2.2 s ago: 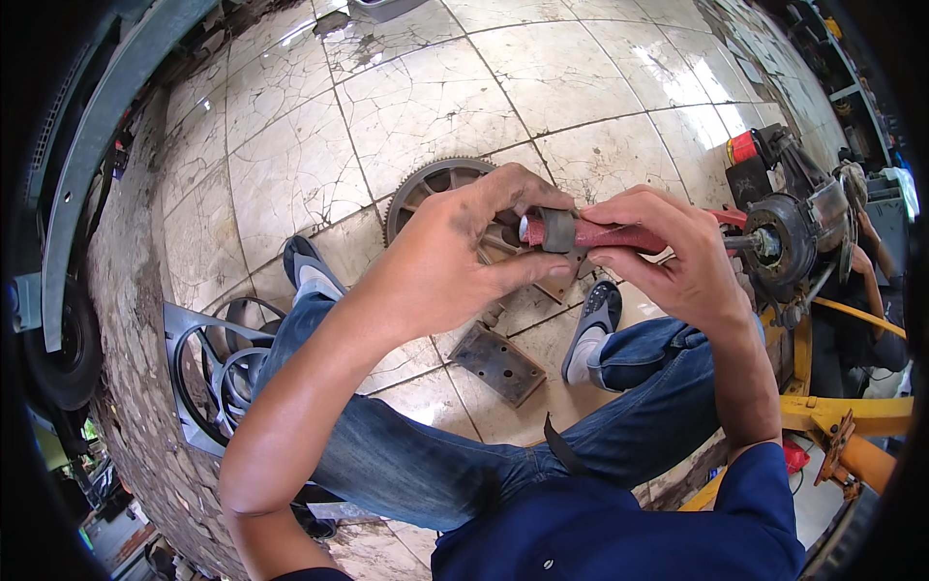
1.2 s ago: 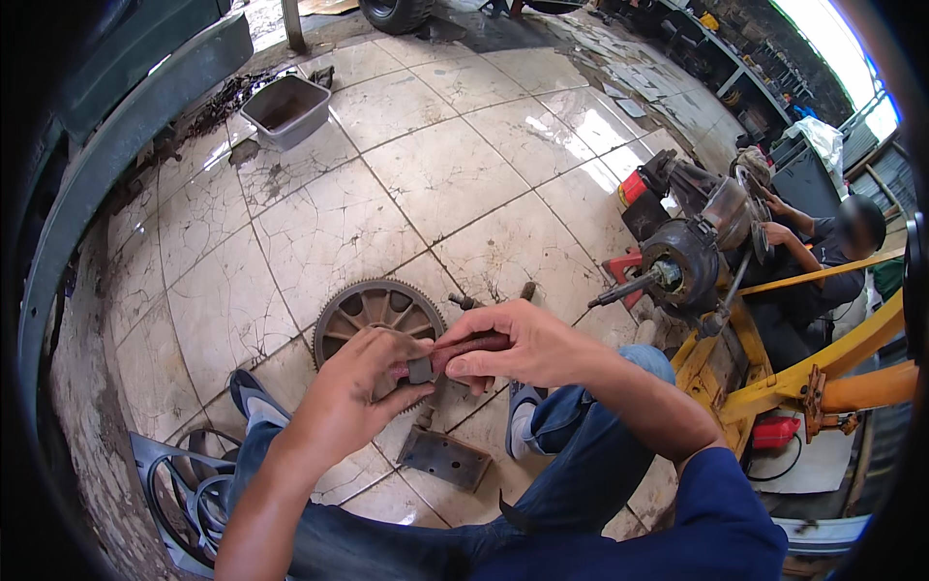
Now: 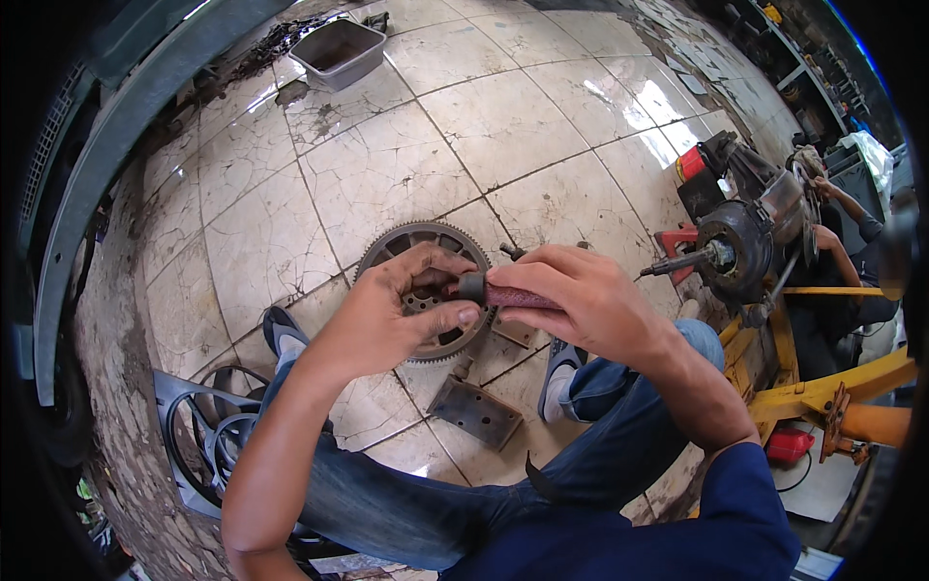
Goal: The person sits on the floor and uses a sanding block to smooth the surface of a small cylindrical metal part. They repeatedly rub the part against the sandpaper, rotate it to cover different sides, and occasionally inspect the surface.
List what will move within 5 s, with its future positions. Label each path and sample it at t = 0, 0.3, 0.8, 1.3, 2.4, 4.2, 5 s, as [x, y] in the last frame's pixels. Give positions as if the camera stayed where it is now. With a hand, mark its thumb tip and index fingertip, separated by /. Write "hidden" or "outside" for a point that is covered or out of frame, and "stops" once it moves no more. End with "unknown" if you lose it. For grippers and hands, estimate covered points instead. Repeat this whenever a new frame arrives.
small dark metal bushing: [472, 288] [474, 289] [468, 292] [479, 306] [482, 318] [490, 317] [475, 288]
red sandpaper with blue backing: [507, 293] [509, 294] [507, 298] [507, 302] [509, 314] [508, 316] [495, 288]
left hand: [469, 315]/[464, 273] [480, 323]/[465, 274] [475, 325]/[468, 279] [483, 338]/[477, 283] [480, 347]/[491, 291] [479, 343]/[485, 297] [469, 321]/[468, 263]
right hand: [512, 317]/[496, 278] [512, 318]/[501, 278] [507, 319]/[499, 281] [508, 313]/[495, 304] [508, 340]/[510, 327] [505, 339]/[519, 311] [523, 303]/[516, 270]

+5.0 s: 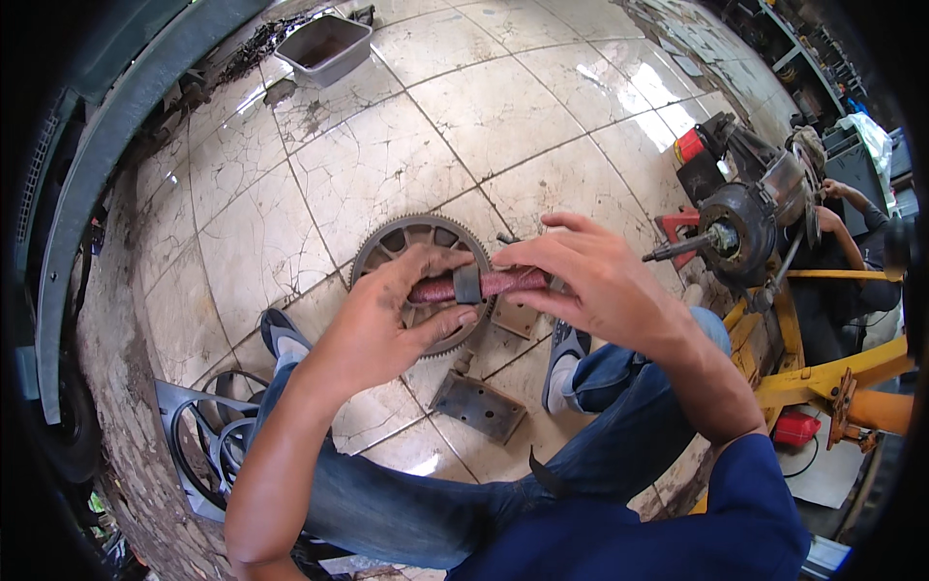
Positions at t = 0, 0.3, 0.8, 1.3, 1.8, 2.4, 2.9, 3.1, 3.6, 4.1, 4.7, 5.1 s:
small dark metal bushing: [466, 285] [466, 290] [460, 289] [454, 288] [454, 292] [437, 291] [460, 303] [465, 302] [462, 300] [477, 297] [484, 306] [482, 307]
red sandpaper with blue backing: [486, 285] [487, 288] [482, 286] [484, 283] [485, 288] [477, 285] [492, 296] [495, 296] [494, 293] [494, 254] [490, 273] [489, 275]
left hand: [461, 320]/[458, 259] [468, 322]/[463, 265] [474, 319]/[459, 265] [465, 320]/[451, 257] [458, 335]/[447, 271] [439, 334]/[433, 266] [470, 336]/[464, 277] [478, 334]/[471, 272] [475, 324]/[468, 269] [492, 304]/[485, 277] [497, 313]/[487, 279] [498, 309]/[490, 276]
right hand: [517, 299]/[507, 264] [519, 301]/[511, 273] [508, 303]/[500, 263] [511, 299]/[502, 267] [508, 312]/[493, 264] [503, 316]/[494, 265] [502, 315]/[488, 299] [506, 317]/[493, 293] [506, 314]/[486, 279] [493, 314]/[499, 184] [510, 328]/[487, 211] [508, 331]/[480, 220]

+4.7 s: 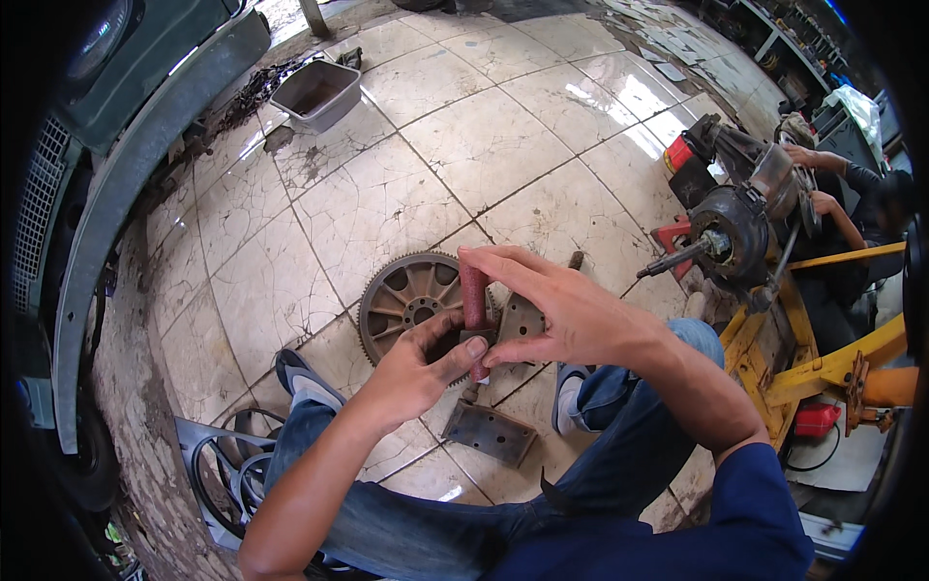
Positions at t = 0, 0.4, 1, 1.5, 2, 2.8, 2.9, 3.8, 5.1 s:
small dark metal bushing: [475, 337] [473, 339] [468, 339] [474, 337] [458, 324] [452, 326] [452, 327] [452, 335] [450, 339]
red sandpaper with blue backing: [473, 308] [474, 309] [468, 315] [476, 311] [485, 312] [481, 320] [482, 318] [477, 328] [475, 333]
left hand: [485, 343]/[477, 312] [486, 339]/[480, 309] [484, 351]/[477, 320] [491, 353]/[473, 313] [476, 347]/[456, 307] [466, 347]/[450, 306] [461, 344]/[451, 302] [461, 356]/[448, 313] [469, 365]/[449, 324]
right hand: [497, 357]/[465, 252] [496, 359]/[461, 261] [493, 355]/[452, 260] [505, 354]/[462, 260] [497, 325]/[485, 298] [486, 335]/[484, 303] [485, 333]/[485, 309] [484, 335]/[483, 334] [492, 343]/[483, 322]

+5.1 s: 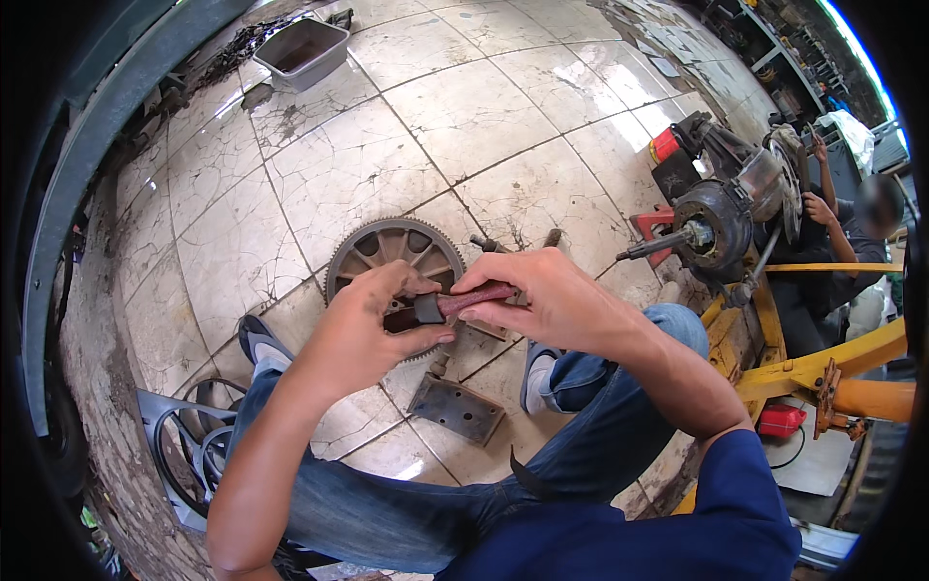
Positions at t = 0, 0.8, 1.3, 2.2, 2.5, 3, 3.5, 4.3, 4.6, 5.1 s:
small dark metal bushing: [427, 308] [414, 330] [420, 322] [411, 312] [411, 305] [416, 320] [432, 312] [426, 290] [413, 276] [414, 287]
red sandpaper with blue backing: [456, 302] [445, 329] [450, 320] [440, 308] [445, 300] [445, 318] [462, 300] [452, 287] [441, 275] [440, 284]
left hand: [446, 337]/[426, 292] [434, 352]/[429, 318] [440, 355]/[426, 310] [425, 341]/[412, 291] [421, 330]/[409, 286] [434, 355]/[424, 310] [440, 338]/[431, 284] [416, 316]/[409, 269] [414, 302]/[404, 246] [430, 312]/[411, 269]
right hand: [473, 314]/[464, 291] [456, 350]/[442, 319] [457, 340]/[448, 308] [453, 320]/[444, 305] [451, 317]/[441, 282] [452, 338]/[441, 311] [460, 317]/[454, 309] [462, 299]/[461, 283] [466, 282]/[461, 274] [464, 298]/[451, 263]

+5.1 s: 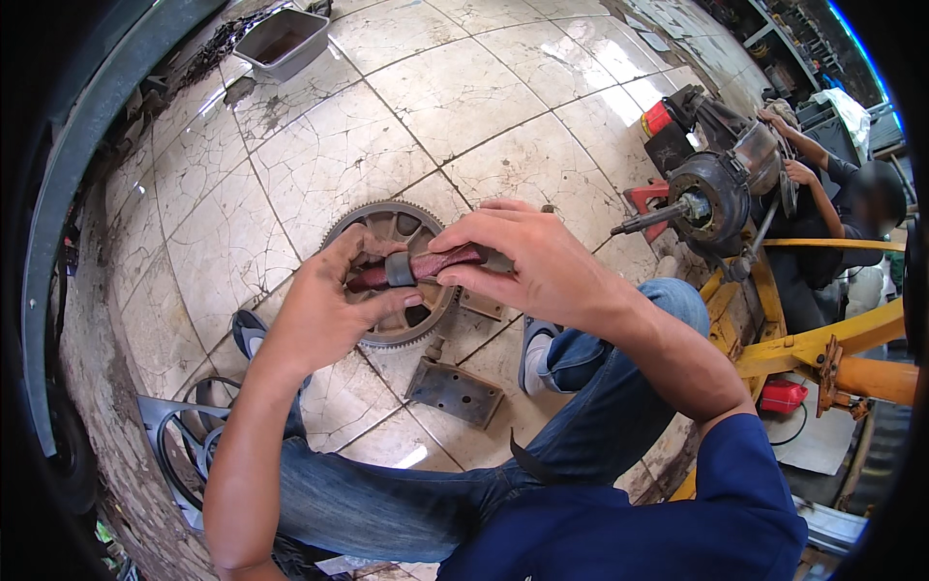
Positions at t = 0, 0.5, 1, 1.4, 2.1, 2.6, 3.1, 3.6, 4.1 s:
small dark metal bushing: [399, 270] [402, 271] [412, 264] [407, 264] [401, 257] [400, 255] [399, 252] [401, 255] [393, 252]
red sandpaper with blue backing: [425, 266] [430, 269] [433, 261] [428, 261] [430, 253] [428, 252] [427, 248] stops
right hand: [452, 279]/[435, 243] [449, 286]/[442, 244] [453, 274]/[451, 245] [455, 273]/[451, 237] [459, 264]/[460, 229] [462, 263]/[458, 222] [464, 257]/[465, 228] [462, 247]/[461, 210] [473, 243]/[476, 216]

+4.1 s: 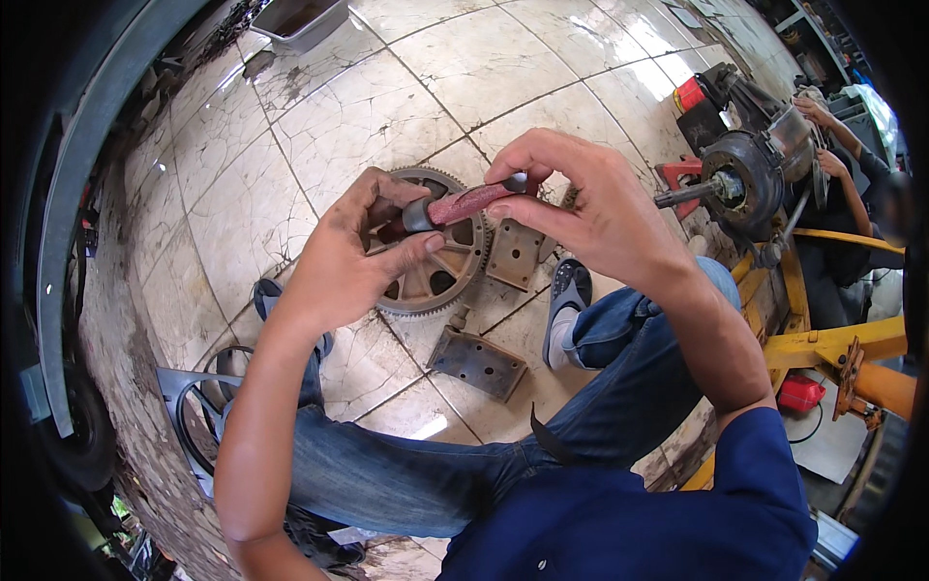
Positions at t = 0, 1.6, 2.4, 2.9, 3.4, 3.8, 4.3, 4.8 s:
small dark metal bushing: [417, 216] [443, 283] stops
red sandpaper with blue backing: [456, 206] [458, 176] [429, 181] [439, 176] [453, 179] [438, 179] [447, 186] [442, 190]
left hand: [442, 244]/[420, 199] [416, 178]/[411, 176] [409, 176]/[407, 180] [414, 170]/[417, 167] [448, 197]/[432, 168] [430, 192]/[419, 163] [439, 204]/[438, 182] [436, 202]/[441, 188]
right hand: [501, 206]/[504, 178] [535, 176]/[534, 144] [471, 234]/[451, 207] [480, 210]/[486, 191] [481, 214]/[498, 187] [471, 228]/[465, 204] [487, 225]/[465, 213] [487, 227]/[464, 213]

